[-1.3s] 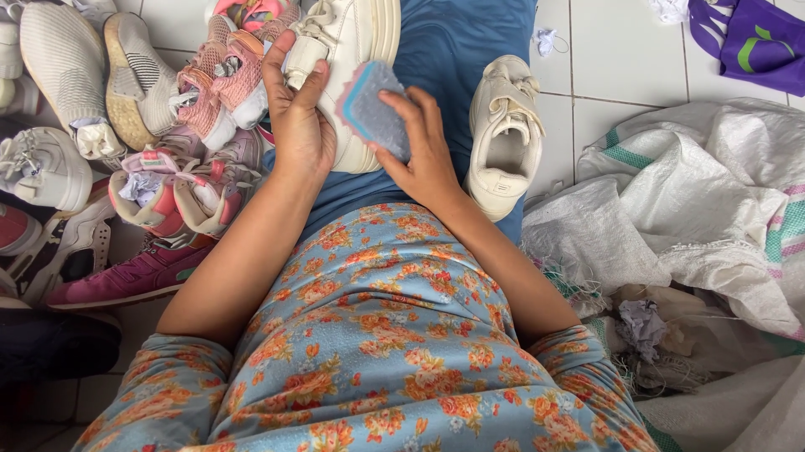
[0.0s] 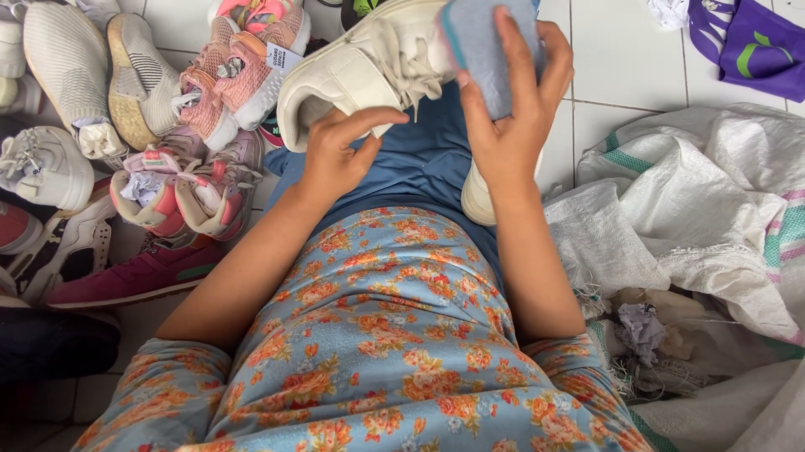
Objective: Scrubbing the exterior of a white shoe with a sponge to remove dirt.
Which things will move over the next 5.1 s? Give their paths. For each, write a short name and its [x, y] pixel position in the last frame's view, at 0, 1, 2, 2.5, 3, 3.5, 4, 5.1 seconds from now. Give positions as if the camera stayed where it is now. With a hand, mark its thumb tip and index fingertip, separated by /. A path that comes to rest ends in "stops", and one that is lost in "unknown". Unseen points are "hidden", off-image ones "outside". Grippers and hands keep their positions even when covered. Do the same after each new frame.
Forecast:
white sneaker with strap and laces: [371, 69] [389, 98] [355, 69] [352, 67] [345, 70] [345, 73] [345, 60] [370, 85]
blue and pink sponge: [488, 53] [375, 31] [457, 39] [428, 49] [387, 78] [405, 83] [423, 54] [387, 37]
left hand: [376, 131]/[402, 122] [384, 144]/[415, 168] [363, 108]/[354, 87] [352, 68]/[313, 39] [322, 63]/[290, 43] [314, 62]/[284, 45] [365, 90]/[342, 61] [385, 134]/[411, 151]
right hand: [464, 74]/[500, 18] [386, 51]/outside [436, 51]/[467, 2] [407, 82]/[441, 37] [381, 116]/[397, 71] [396, 111]/[413, 73] [406, 86]/[437, 34] [395, 66]/[372, 11]

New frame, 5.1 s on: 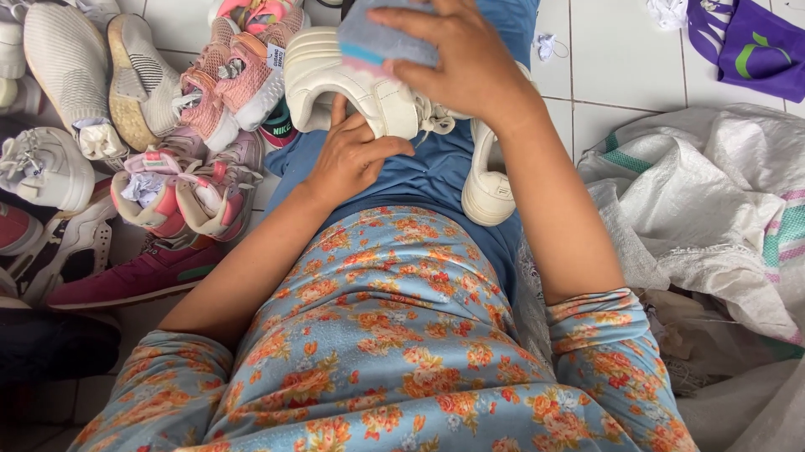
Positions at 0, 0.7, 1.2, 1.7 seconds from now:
white sneaker with strap and laces: [371, 85] [348, 73] [352, 67] [364, 55]
blue and pink sponge: [387, 38] [398, 30] [439, 42] [370, 80]
left hand: [385, 134]/[411, 151] [356, 129]/[391, 127] [363, 118]/[376, 103] [364, 94]/[334, 44]
right hand: [396, 66]/[373, 12] [395, 55]/outside [423, 65]/[449, 11] [370, 127]/[375, 63]

